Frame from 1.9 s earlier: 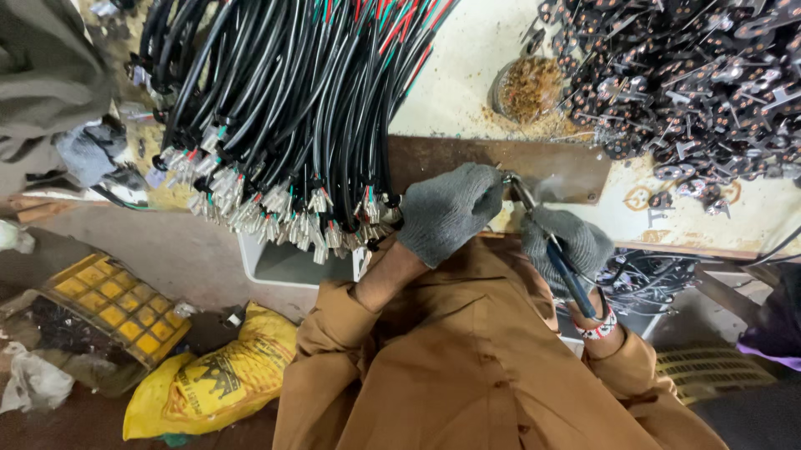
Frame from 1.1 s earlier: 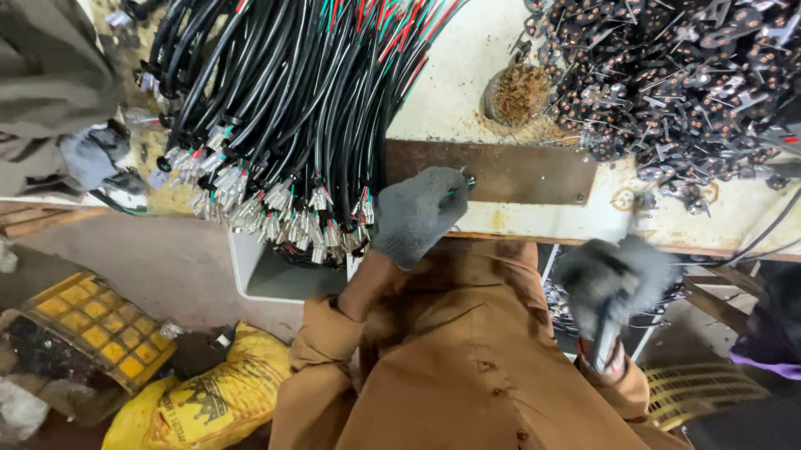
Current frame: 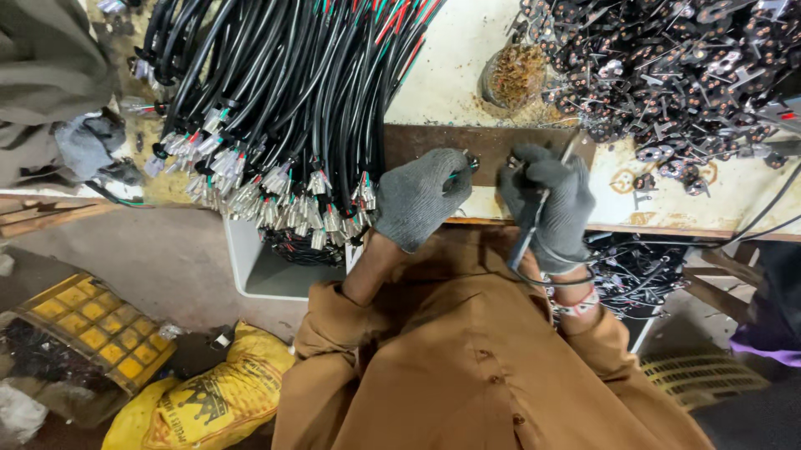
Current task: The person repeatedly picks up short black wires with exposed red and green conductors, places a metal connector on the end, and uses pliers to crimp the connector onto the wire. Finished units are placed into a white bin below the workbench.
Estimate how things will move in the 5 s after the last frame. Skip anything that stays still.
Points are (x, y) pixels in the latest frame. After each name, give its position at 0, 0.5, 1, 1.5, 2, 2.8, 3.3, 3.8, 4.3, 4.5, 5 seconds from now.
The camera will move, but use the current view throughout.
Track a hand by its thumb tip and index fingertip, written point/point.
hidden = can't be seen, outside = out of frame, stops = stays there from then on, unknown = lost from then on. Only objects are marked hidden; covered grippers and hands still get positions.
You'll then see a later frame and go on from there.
blue-handled soldering iron: (541, 206) (524, 224) (582, 243) (532, 202) (546, 228) (552, 225) (559, 219) (551, 228) (576, 213) (572, 216) (539, 224)
short black cable with red and green wires: (452, 180) (452, 181) (462, 182) (475, 190) (461, 190) (469, 215) (466, 211) (475, 204) (447, 124) (480, 66) (485, 196)
round black connector with metal tab: (472, 162) (472, 162) (480, 166) (489, 171) (478, 175) (477, 182) (478, 179) (489, 180) (437, 88) (477, 47) (492, 182)
round black connector with metal tab: (514, 161) (512, 163) (573, 145) stops
left hand: (467, 175)/(466, 166) (467, 177)/(465, 168) (476, 175)/(478, 163) (492, 191)/(478, 186) (463, 186)/(467, 180) (474, 214)/(477, 205) (479, 212)/(479, 202) (486, 199)/(486, 202) (462, 133)/(458, 126) (507, 78)/(497, 71) (493, 214)/(494, 207)
right hand: (500, 169)/(539, 171) (511, 194)/(514, 190) (552, 203)/(571, 188) (500, 180)/(532, 179) (491, 214)/(536, 197) (499, 209)/(541, 186) (509, 221)/(547, 189) (505, 202)/(548, 186) (539, 185)/(570, 177) (547, 189)/(557, 185) (501, 198)/(526, 190)

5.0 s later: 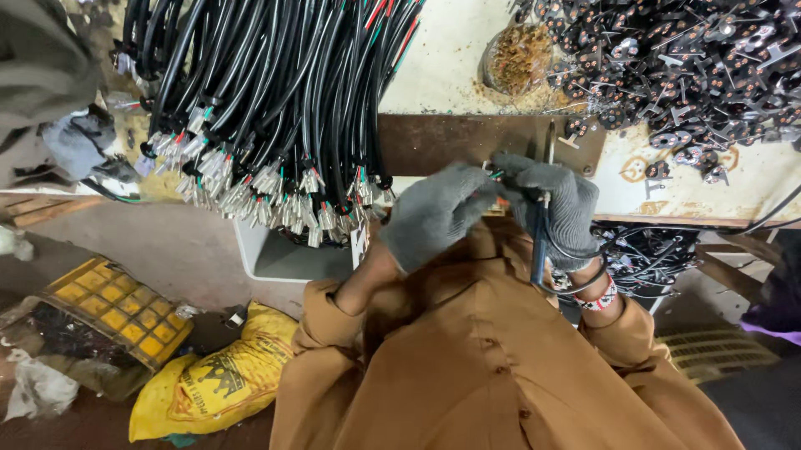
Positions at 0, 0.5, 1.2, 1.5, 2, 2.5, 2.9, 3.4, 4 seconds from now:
blue-handled soldering iron: (543, 212) (545, 206) (549, 203) (560, 200) (554, 231) (540, 238) (542, 236) (547, 236) (548, 235)
short black cable with red and green wires: (484, 184) (493, 170) stops
left hand: (492, 203)/(494, 195) (494, 176)/(488, 164) (492, 172)/(489, 161) (490, 170)/(488, 158) (489, 168)/(488, 162) (494, 171)/(493, 165) (493, 173)/(490, 165) (491, 173)/(491, 162) (488, 168)/(486, 165)
right hand: (502, 185)/(528, 176) (496, 181)/(535, 170) (493, 181)/(532, 163) (520, 196)/(546, 180) (530, 204)/(543, 201) (511, 225)/(527, 215) (518, 226)/(531, 217) (519, 213)/(536, 204) (515, 221)/(529, 210)

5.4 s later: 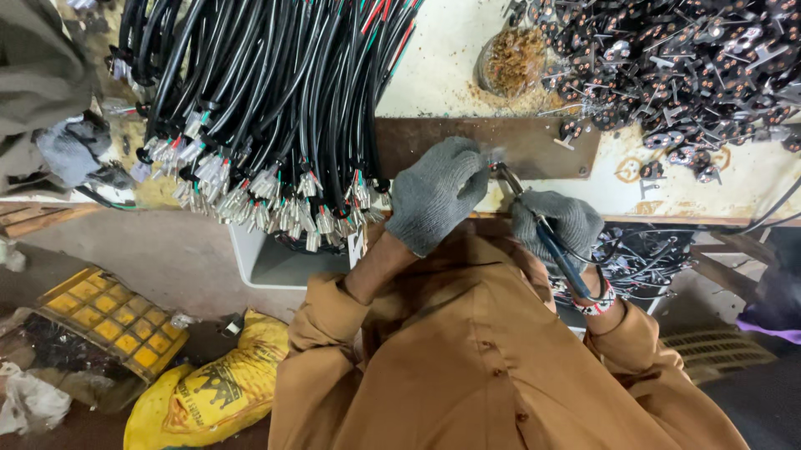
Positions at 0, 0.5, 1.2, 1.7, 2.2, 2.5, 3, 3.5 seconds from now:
blue-handled soldering iron: (546, 234) (573, 221) (573, 221) (611, 168) (620, 255) (598, 239) (544, 203) (539, 191)
short black cable with red and green wires: (478, 175) (474, 175) (450, 170) (451, 171) (455, 172) (482, 177) (488, 183) (480, 169)
round black connector with metal tab: (496, 165) (487, 163) (466, 159) (466, 159) (472, 160) (498, 165) (498, 162) (498, 159)
left hand: (484, 169)/(479, 169) (482, 166)/(478, 168) (457, 169)/(456, 164) (459, 169)/(456, 165) (468, 167)/(467, 163) (491, 171)/(486, 170) (500, 177)/(486, 168) (490, 161)/(482, 159)
right hand: (513, 215)/(526, 205) (548, 201)/(563, 180) (536, 168)/(554, 163) (581, 111)/(606, 114) (593, 181)/(615, 177) (580, 191)/(585, 184) (514, 164)/(539, 153) (507, 159)/(523, 154)

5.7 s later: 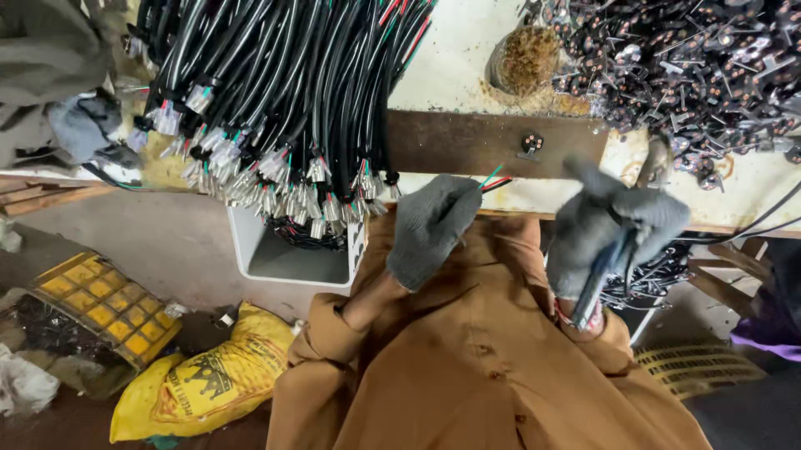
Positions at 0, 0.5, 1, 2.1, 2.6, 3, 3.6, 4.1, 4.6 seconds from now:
blue-handled soldering iron: (619, 244) (556, 224) (566, 244) (566, 233) (581, 229) (591, 224) (568, 206) (558, 221) (549, 241)
short black cable with red and green wires: (473, 194) (476, 207) (478, 221) (478, 223) (480, 221) (489, 199) (485, 126) (462, 184) (467, 191)
round black connector with metal tab: (532, 145) (532, 145) (532, 145) (532, 145) (532, 145) (532, 145) (532, 145) (496, 166) (496, 168)
left hand: (473, 194)/(474, 191) (482, 206)/(480, 196) (486, 217)/(481, 204) (494, 224)/(495, 215) (497, 221)/(499, 214) (511, 200)/(510, 190) (516, 121)/(506, 112) (487, 176)/(484, 170) (488, 186)/(485, 173)
right hand: (567, 188)/(566, 199) (497, 202)/(541, 187) (505, 207)/(532, 206) (507, 217)/(555, 194) (518, 208)/(563, 200) (522, 201)/(552, 188) (518, 180)/(565, 176) (499, 206)/(548, 191) (520, 216)/(536, 211)

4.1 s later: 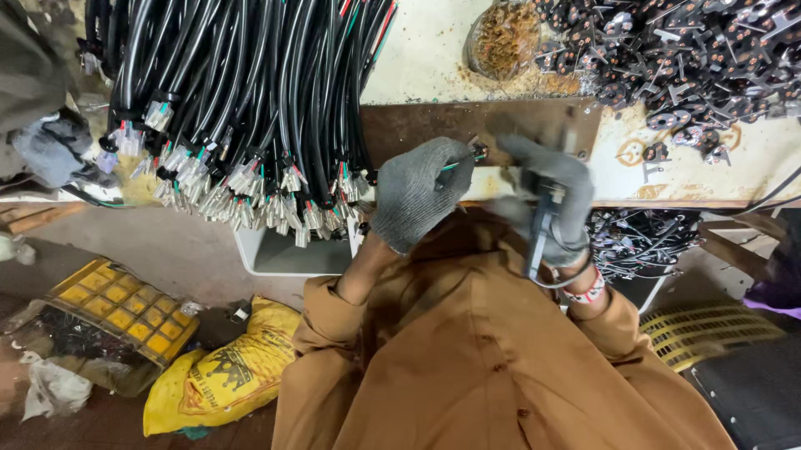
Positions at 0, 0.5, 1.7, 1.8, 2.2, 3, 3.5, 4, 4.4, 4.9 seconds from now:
blue-handled soldering iron: (547, 206) (542, 224) (536, 226) (536, 226) (537, 222) (535, 223) (536, 218) (534, 217) (542, 215) (582, 197)
short black cable with red and green wires: (444, 172) (451, 179) (454, 184) (454, 184) (453, 180) (458, 183) (456, 178) (457, 178) (454, 174) (443, 175)
round black connector with metal tab: (478, 151) (479, 153) (481, 153) (481, 152) (480, 150) (481, 152) (479, 147) (477, 149) (477, 142) (463, 146)
right hand: (484, 194)/(534, 175) (510, 199)/(526, 193) (504, 206)/(520, 195) (507, 204)/(522, 195) (502, 201)/(520, 194) (504, 196)/(517, 190) (505, 203)/(521, 190) (501, 198)/(515, 186) (512, 201)/(528, 180) (535, 179)/(565, 168)

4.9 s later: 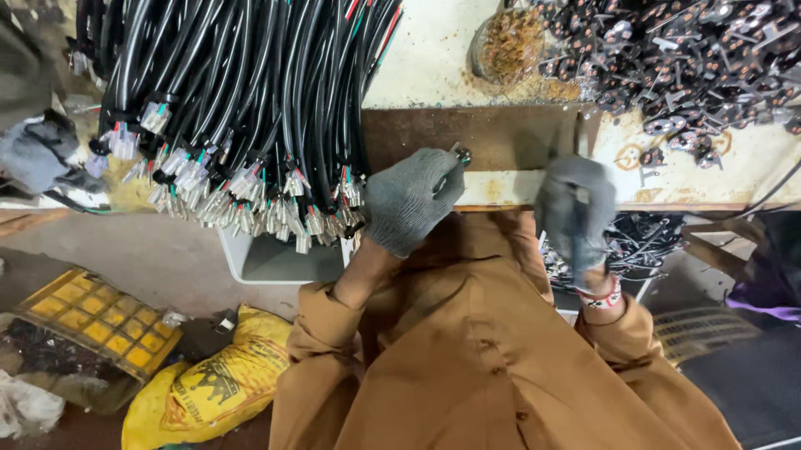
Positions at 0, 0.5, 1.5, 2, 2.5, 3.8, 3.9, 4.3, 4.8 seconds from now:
blue-handled soldering iron: (579, 206) (612, 103) (554, 254) (699, 209) (556, 188) (556, 204) (519, 203) (566, 218) (527, 228)
short black cable with red and green wires: (442, 184) (438, 183) (441, 182) (439, 185) (438, 187) (458, 193) (457, 194) (452, 184) (447, 194)
round black connector with metal tab: (462, 155) (459, 155) (462, 155) (457, 161) (459, 162) (478, 169) (480, 166) stops
round black connector with metal tab: hidden hidden hidden hidden (520, 149) (510, 135) stops
left hand: (457, 166)/(454, 169) (457, 169)/(451, 171) (460, 171)/(457, 166) (456, 167)/(451, 172) (458, 175)/(455, 176) (476, 181)/(467, 184) (477, 184)/(466, 185) (469, 176)/(462, 170) (456, 194)/(455, 172)
right hand: (533, 188)/(563, 177) (601, 52)/(625, 45) (540, 221)/(539, 207) (580, 137)/(607, 137) (525, 165)/(544, 152) (518, 175)/(544, 166) (500, 174)/(517, 169) (525, 172)/(559, 176) (477, 201)/(506, 207)

